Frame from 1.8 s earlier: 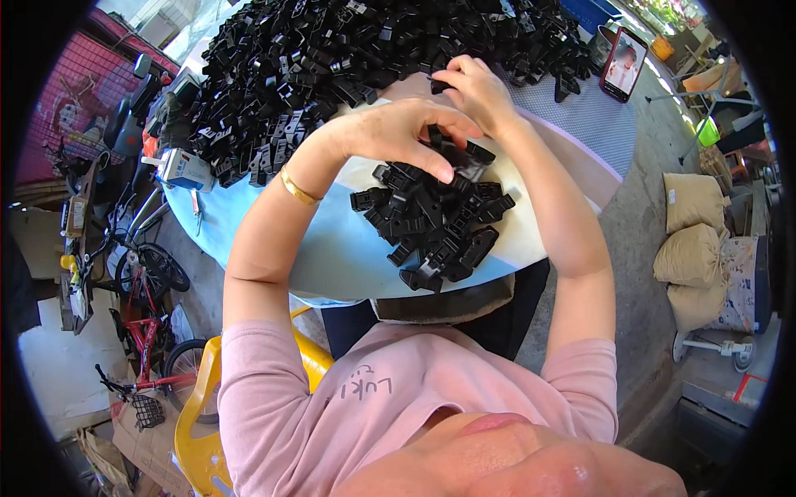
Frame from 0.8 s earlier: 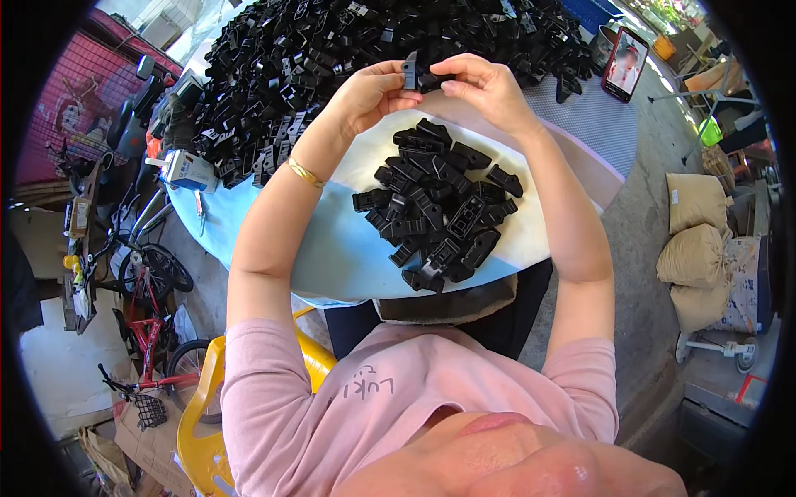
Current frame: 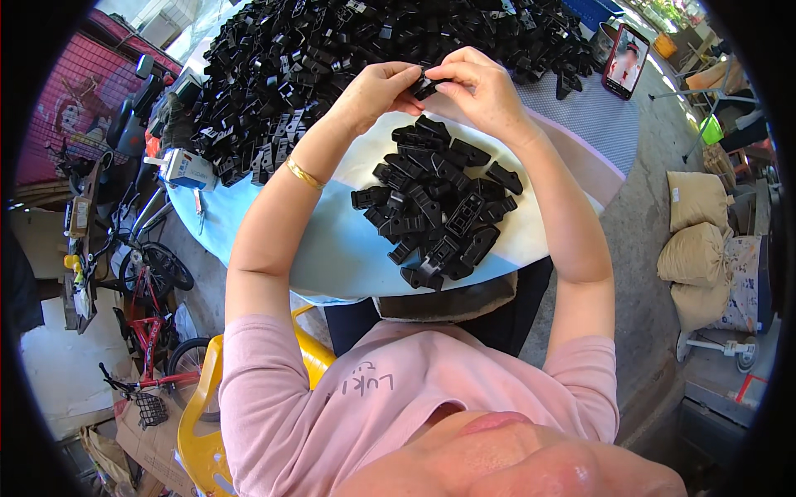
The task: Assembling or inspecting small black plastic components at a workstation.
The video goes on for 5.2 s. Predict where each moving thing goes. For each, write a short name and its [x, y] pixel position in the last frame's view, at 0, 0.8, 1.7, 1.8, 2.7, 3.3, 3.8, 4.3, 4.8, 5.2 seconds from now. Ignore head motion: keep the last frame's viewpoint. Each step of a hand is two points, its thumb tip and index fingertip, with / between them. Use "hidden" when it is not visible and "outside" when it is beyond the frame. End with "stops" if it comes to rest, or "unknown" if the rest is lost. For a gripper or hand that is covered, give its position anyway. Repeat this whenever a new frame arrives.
black plastic buckle lever: [427, 86] [449, 138] hidden hidden hidden hidden hidden hidden hidden hidden
black plastic buckle base: [419, 88] [441, 136] hidden hidden hidden hidden hidden hidden hidden hidden
black plastic buckle base: hidden hidden [402, 98] [403, 95] [409, 88] [414, 86] [424, 169] hidden hidden hidden
black plastic buckle lever: hidden hidden hidden hidden hidden hidden [453, 65] [433, 80] [420, 81] [435, 70]
black plastic buckle base: hidden hidden hidden hidden hidden hidden [424, 89] [400, 98] [409, 75] [423, 80]
left hand: [419, 68]/[427, 77] [448, 154]/[469, 133] [394, 102]/[402, 87] [397, 97]/[403, 83] [402, 62]/[417, 69] [428, 88]/[432, 81] [435, 97]/[442, 86] [392, 105]/[403, 87] [413, 77]/[415, 63] [419, 71]/[428, 63]
right hand: [444, 86]/[432, 74] [505, 41]/[500, 27] [430, 90]/[442, 76] [425, 92]/[440, 78] [430, 86]/[422, 71] [450, 73]/[445, 39] [456, 73]/[454, 55] [445, 84]/[441, 74] [423, 83]/[425, 73] [432, 88]/[438, 75]

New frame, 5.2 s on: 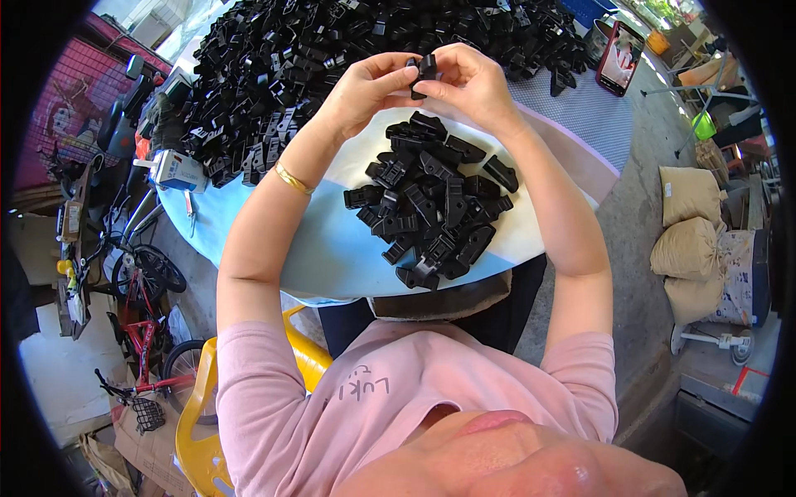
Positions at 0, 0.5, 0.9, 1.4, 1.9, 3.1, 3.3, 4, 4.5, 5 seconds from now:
black plastic buckle base: [415, 77] [414, 74] [411, 71] [428, 178] [428, 178] [428, 178] [428, 178] hidden hidden hidden
black plastic buckle lever: hidden hidden hidden [438, 85] [418, 86] [395, 109] [389, 111] hidden hidden hidden
black plastic buckle base: hidden hidden hidden hidden [318, 100] [376, 111] [371, 110] hidden hidden hidden
black plastic buckle base: hidden hidden hidden hidden hidden hidden hidden [313, 133] [369, 92] [359, 93]
black plastic buckle lever: hidden hidden hidden hidden hidden hidden hidden [434, 53] [392, 78] [375, 95]
left hand: [411, 68]/[420, 59] [429, 84]/[424, 65] [427, 84]/[432, 63] [351, 86]/[348, 73] [326, 106]/[319, 97] [393, 126]/[394, 104] [387, 109]/[392, 100] [311, 141]/[309, 117] [381, 111]/[369, 92] [385, 110]/[373, 94]
right hand: [425, 85]/[431, 72] [414, 99]/[439, 85] [473, 48]/[479, 42] [434, 94]/[434, 74] [418, 99]/[413, 76] [397, 118]/[381, 95] [390, 118]/[372, 84] [439, 63]/[440, 44] [403, 94]/[404, 76] [384, 112]/[390, 78]

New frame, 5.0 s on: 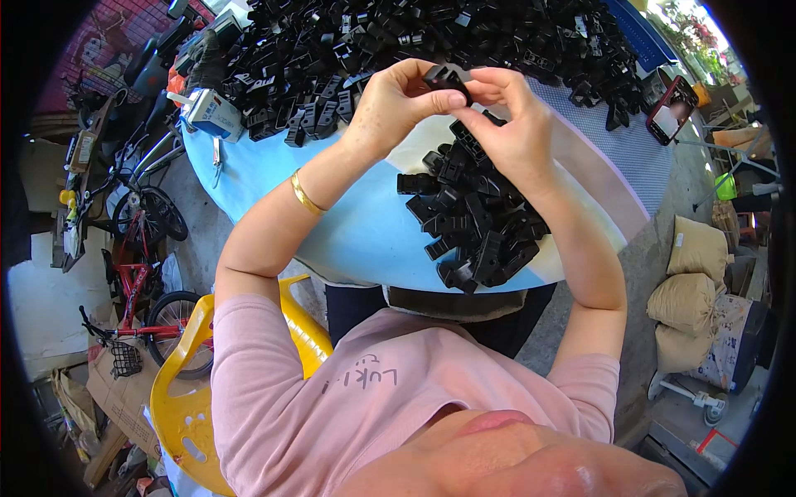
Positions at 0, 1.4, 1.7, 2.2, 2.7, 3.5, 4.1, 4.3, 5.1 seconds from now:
black plastic buckle base: [440, 78] [425, 149] stops
black plastic buckle base: hidden [431, 101] [439, 97] [440, 108] [457, 82] [455, 85] [436, 91] [423, 85] hidden
black plastic buckle lever: hidden [454, 98] [474, 78] [455, 98] [471, 74] [475, 80] [446, 94] [432, 85] hidden
left hand: [463, 103]/[449, 83] [435, 76]/[447, 96] [433, 72]/[449, 93] [438, 81]/[453, 102] [447, 88]/[452, 65] [448, 91]/[455, 68] [462, 106]/[458, 71] [458, 102]/[460, 73] [370, 85]/[352, 73]
right hand: [460, 104]/[476, 73] [474, 106]/[465, 88] [477, 91]/[480, 65] [478, 101]/[466, 78] [487, 83]/[481, 74] [472, 100]/[480, 82] [462, 110]/[470, 89] [523, 68]/[523, 58] [513, 79]/[528, 75]

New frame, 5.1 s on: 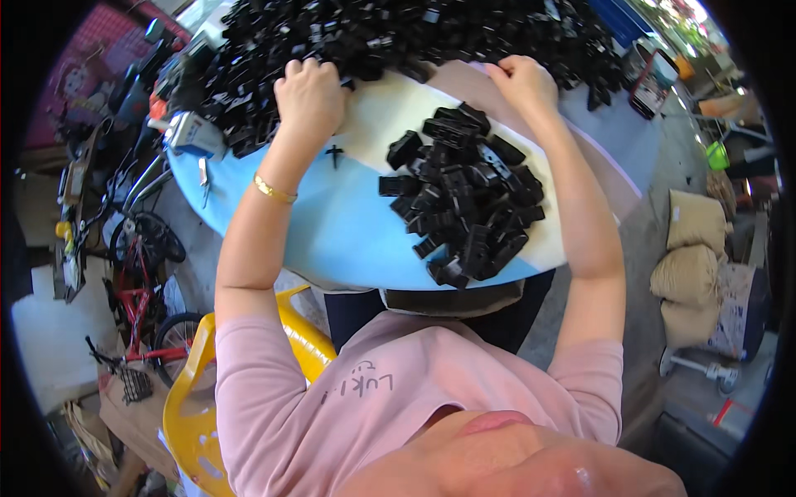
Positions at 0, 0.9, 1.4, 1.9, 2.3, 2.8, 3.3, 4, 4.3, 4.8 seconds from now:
black plastic buckle base: hidden [404, 109] [413, 110] [446, 141] hidden hidden hidden hidden hidden hidden
black plastic buckle lever: hidden [416, 104] [427, 104] [455, 141] hidden hidden hidden hidden hidden hidden
black plastic buckle lever: hidden hidden hidden hidden [428, 74] [429, 67] [419, 99] [418, 94] [411, 91] [414, 82]
black plastic buckle base: hidden hidden hidden [330, 124] [356, 112] [383, 102] [402, 95] [403, 96] [400, 95] [406, 87]
left hand: [347, 91]/[328, 80] [401, 73]/[420, 101] [420, 88]/[428, 109] [453, 157]/[470, 124] [364, 114]/[339, 97] [395, 78]/[388, 80] [392, 76]/[414, 75] [432, 119]/[412, 92] [430, 114]/[406, 77] [423, 103]/[416, 73]
right hand: [490, 69]/[505, 64] [441, 105]/[422, 90] [435, 114]/[420, 85] [480, 63]/[471, 45] [427, 85]/[421, 70] [439, 61]/[432, 58] [424, 79]/[421, 82] [421, 80]/[434, 84] [419, 81]/[435, 87] [421, 91]/[416, 56]

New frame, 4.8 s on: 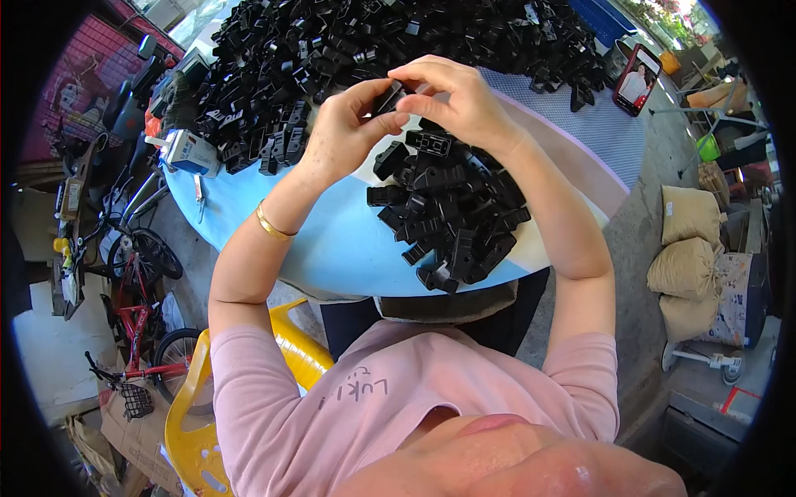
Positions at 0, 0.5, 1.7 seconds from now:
black plastic buckle lever: [393, 96] [437, 138] hidden
black plastic buckle base: [384, 101] [428, 140] hidden
left hand: [402, 115]/[395, 86] [415, 149]/[441, 120] [354, 109]/[372, 89]
right hand: [400, 104]/[394, 70] [473, 42]/[459, 39] [486, 76]/[479, 69]

